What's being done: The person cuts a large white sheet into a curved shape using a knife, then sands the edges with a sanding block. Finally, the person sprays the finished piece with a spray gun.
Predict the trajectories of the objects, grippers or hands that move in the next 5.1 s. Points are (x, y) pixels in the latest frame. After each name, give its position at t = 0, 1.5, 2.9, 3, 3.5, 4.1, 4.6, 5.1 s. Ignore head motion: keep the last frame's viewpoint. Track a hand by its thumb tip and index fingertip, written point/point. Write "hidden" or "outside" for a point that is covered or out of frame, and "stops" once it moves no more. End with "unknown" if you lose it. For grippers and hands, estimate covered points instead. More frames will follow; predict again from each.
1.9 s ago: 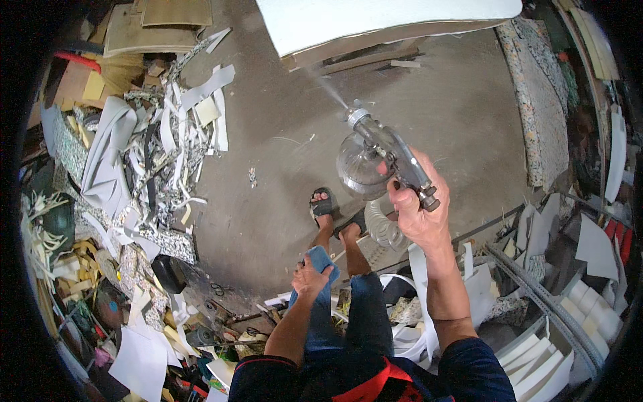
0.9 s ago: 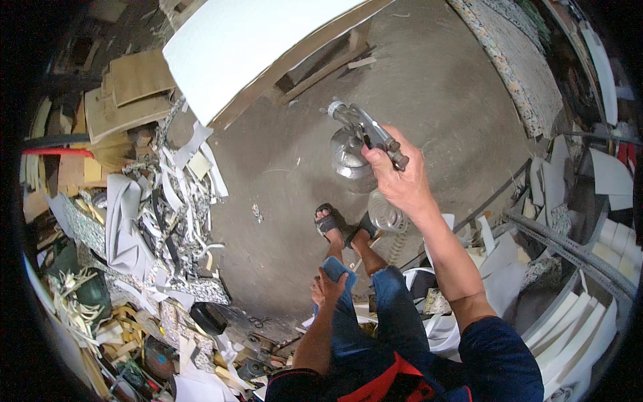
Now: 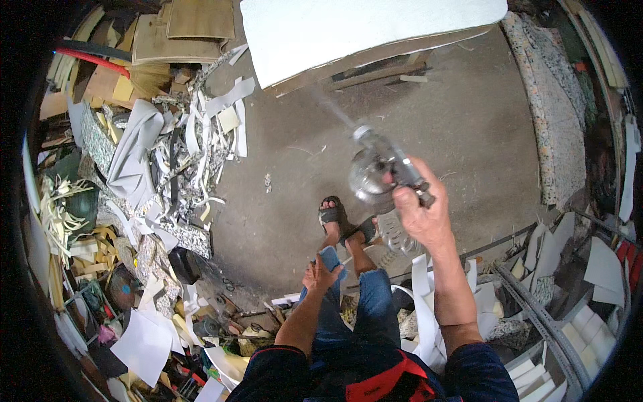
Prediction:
metal spray gun: (382, 166) (562, 67) (537, 33) (538, 40) (544, 64) (538, 97) (554, 39) outside
clear coiled air hose: (395, 231) (579, 110) (559, 82) (559, 85) (558, 126) (555, 154) (573, 92) (557, 30)
left hand: (343, 268)/(316, 253) (467, 217)/(441, 185) (539, 192)/(514, 194) (539, 198)/(514, 201) (535, 216)/(511, 221) (536, 214)/(511, 222) (541, 190)/(518, 201) (553, 140)/(538, 157)
right hand: (386, 190)/(392, 162) (569, 74)/(560, 63) (544, 34)/(538, 40) (548, 43)/(542, 48) (553, 62)/(542, 65) (550, 99)/(530, 91) (562, 39)/(553, 42) outside

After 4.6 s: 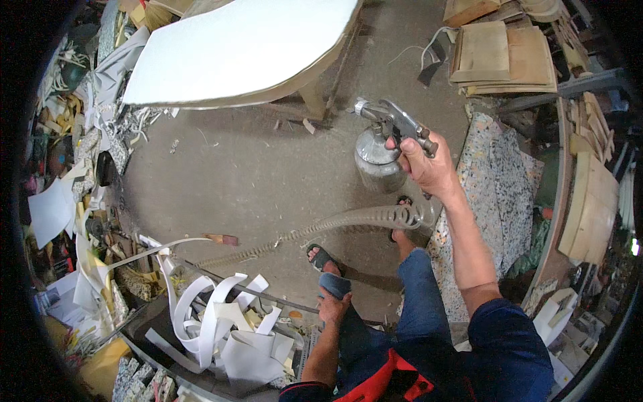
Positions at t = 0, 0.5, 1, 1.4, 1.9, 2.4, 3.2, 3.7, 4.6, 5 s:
metal spray gun: (385, 136) (430, 53) (438, 19) outside outside outside outside outside outside outside
clear coiled air hose: (352, 218) (420, 127) (442, 98) (441, 37) (452, 16) outside outside outside outside (450, 12)
left hand: (351, 295)/(319, 287) (391, 260)/(358, 264) (406, 233)/(383, 240) (410, 192)/(388, 204) (410, 157)/(387, 167) (435, 123)/(418, 129) (457, 126)/(440, 136) (462, 118)/(446, 130) (469, 141)/(456, 153) (469, 160)/(455, 172)
right hand: (394, 139)/(393, 141) (443, 52)/(436, 63) (449, 15)/(442, 28) outside/(444, 1) outside outside outside outside outside outside

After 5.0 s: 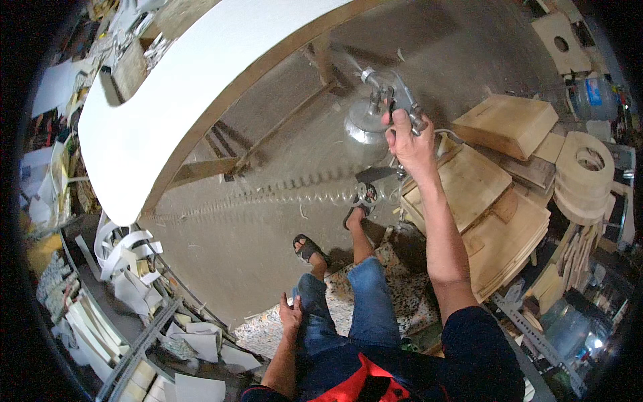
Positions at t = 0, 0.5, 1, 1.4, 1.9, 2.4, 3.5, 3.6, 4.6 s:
metal spray gun: (376, 106) (288, 186) (226, 232) (204, 256) (197, 262) (345, 210) outside outside outside
clear coiled air hose: (301, 199) (252, 252) (220, 279) (212, 292) (203, 294) (314, 259) (505, 52) (509, 54) (540, 44)
left hand: (297, 298)/(283, 294) (287, 305)/(273, 301) (287, 311)/(275, 307) (287, 313)/(278, 310) (250, 281)/(260, 278) (285, 236)/(275, 233) (437, 110)/(426, 112) (454, 114)/(444, 115) (541, 104)/(541, 112)
right hand: (393, 108)/(384, 110) (303, 189)/(302, 178) (233, 239)/(239, 225) (206, 262)/(218, 252) (199, 274)/(210, 255) (356, 230)/(358, 194) outside outside outside

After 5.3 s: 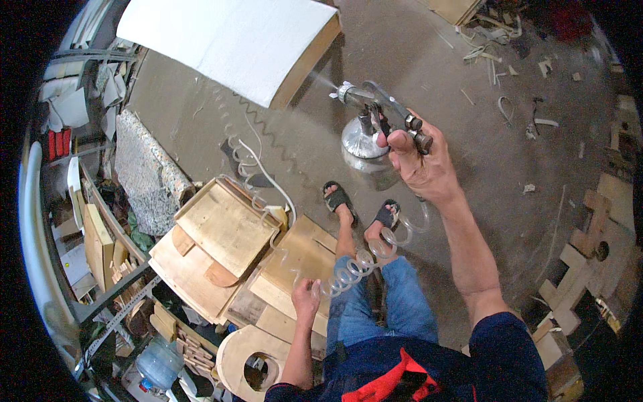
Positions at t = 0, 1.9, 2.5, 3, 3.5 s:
metal spray gun: (372, 126) (357, 150) (348, 178) (367, 160) (407, 106)
clear coiled air hose: (354, 269) (357, 272) (350, 281) (348, 284) (349, 273)
right hand: (382, 134)/(387, 136) (374, 152)/(378, 155) (391, 166)/(363, 156) (378, 174)/(382, 163) (450, 82)/(416, 94)

